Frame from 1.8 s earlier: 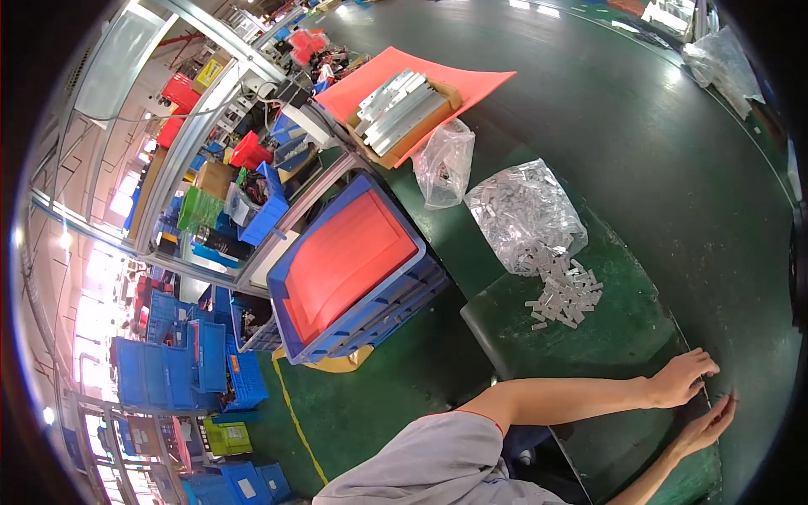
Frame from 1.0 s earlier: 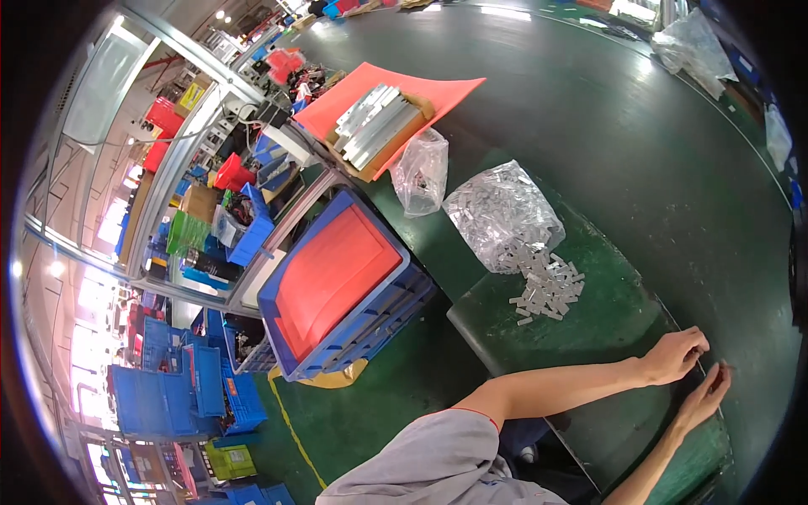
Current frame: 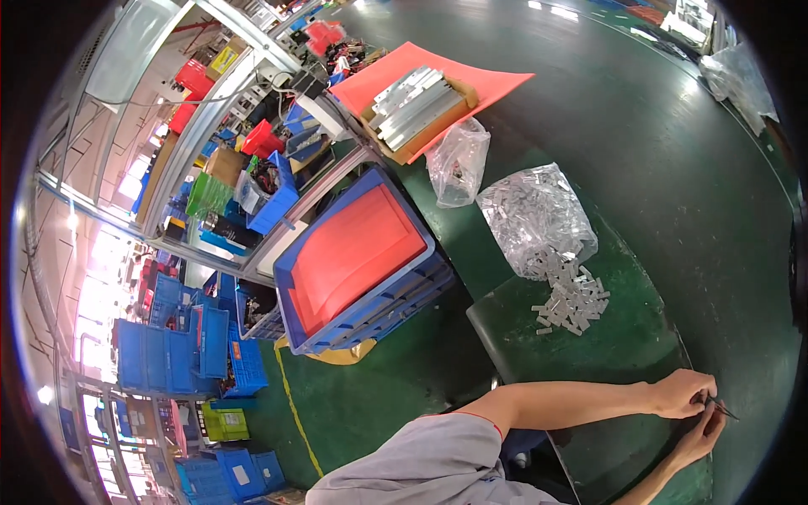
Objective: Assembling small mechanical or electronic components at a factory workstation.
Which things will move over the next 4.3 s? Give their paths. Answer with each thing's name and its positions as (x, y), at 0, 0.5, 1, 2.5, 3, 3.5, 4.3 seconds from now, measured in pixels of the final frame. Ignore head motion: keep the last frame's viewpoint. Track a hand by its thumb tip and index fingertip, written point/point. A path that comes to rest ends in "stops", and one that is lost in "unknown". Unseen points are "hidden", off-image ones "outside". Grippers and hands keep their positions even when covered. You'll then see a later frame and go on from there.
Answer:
metal tweezers: (722, 408) (720, 407) (707, 390) (712, 384) (711, 377) (710, 378) (709, 400)
left hand: (696, 407)/(704, 395) (698, 400)/(702, 392) (700, 378)/(710, 370) unknown
right hand: (711, 408)/(716, 403) (710, 408)/(717, 404) (706, 401)/(713, 399) (700, 394)/(708, 391) (700, 387)/(707, 384) stops

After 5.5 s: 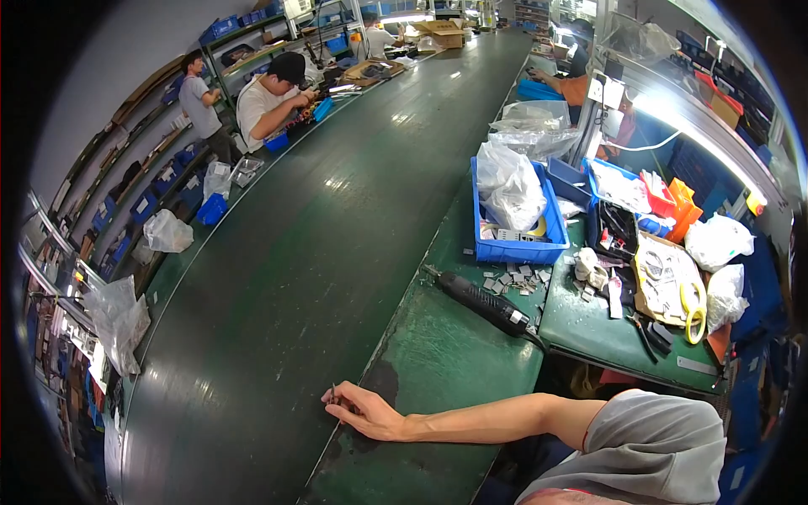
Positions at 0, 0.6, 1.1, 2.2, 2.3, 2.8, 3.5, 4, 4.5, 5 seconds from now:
metal tweezers: (335, 395) (341, 402) (324, 399) (332, 429) (332, 428) (327, 424) (328, 412) stops
right hand: (331, 409)/(328, 398) (331, 414)/(337, 407) (328, 417)/(331, 407) (335, 432)/(330, 426) (332, 434)/(328, 428) (330, 434)/(322, 425) (332, 421)/(325, 413) stops

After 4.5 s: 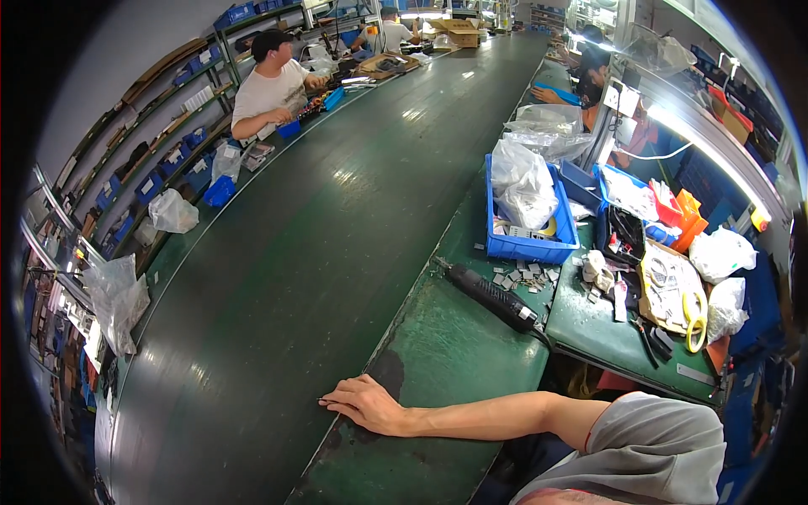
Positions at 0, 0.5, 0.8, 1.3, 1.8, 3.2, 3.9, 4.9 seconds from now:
metal tweezers: (324, 401) (324, 400) (324, 398) (330, 391) (336, 384) (344, 358) (341, 365) (339, 370)
right hand: (329, 409)/(321, 401) (329, 408)/(322, 399) (329, 408)/(322, 399) (330, 403)/(323, 395) (333, 396)/(328, 390) (342, 376)/(341, 369) (341, 379)/(337, 374) (338, 383)/(333, 377)

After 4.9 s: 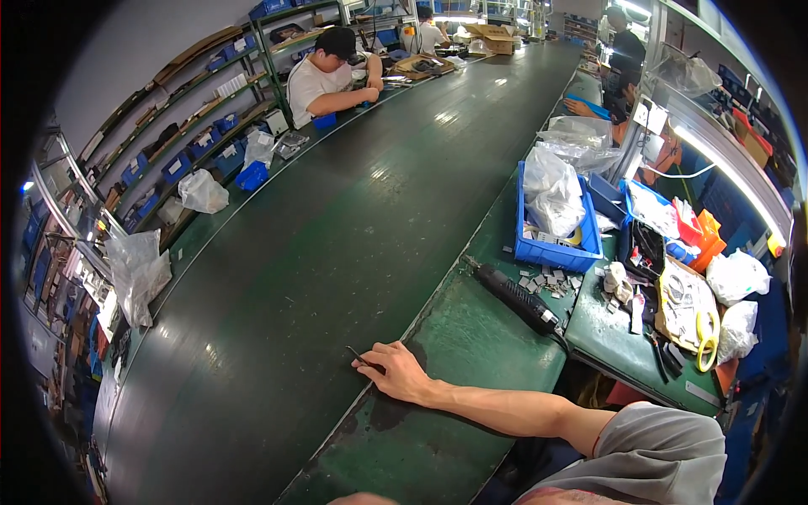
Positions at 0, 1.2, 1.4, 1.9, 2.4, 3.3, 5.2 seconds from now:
metal tweezers: (361, 359) (359, 361) (357, 363) (356, 364) (359, 366) (357, 369) (379, 331)
left hand: outside (582, 491)/(604, 445) (584, 487)/(604, 441) (587, 482)/(603, 440) (592, 476)/(601, 436) (594, 473)/(603, 424) unknown
right hand: (360, 370)/(354, 364) (359, 372)/(354, 366) (357, 374)/(352, 367) (357, 374)/(352, 367) (356, 378)/(354, 370) (355, 381)/(352, 375) (374, 349)/(376, 343)

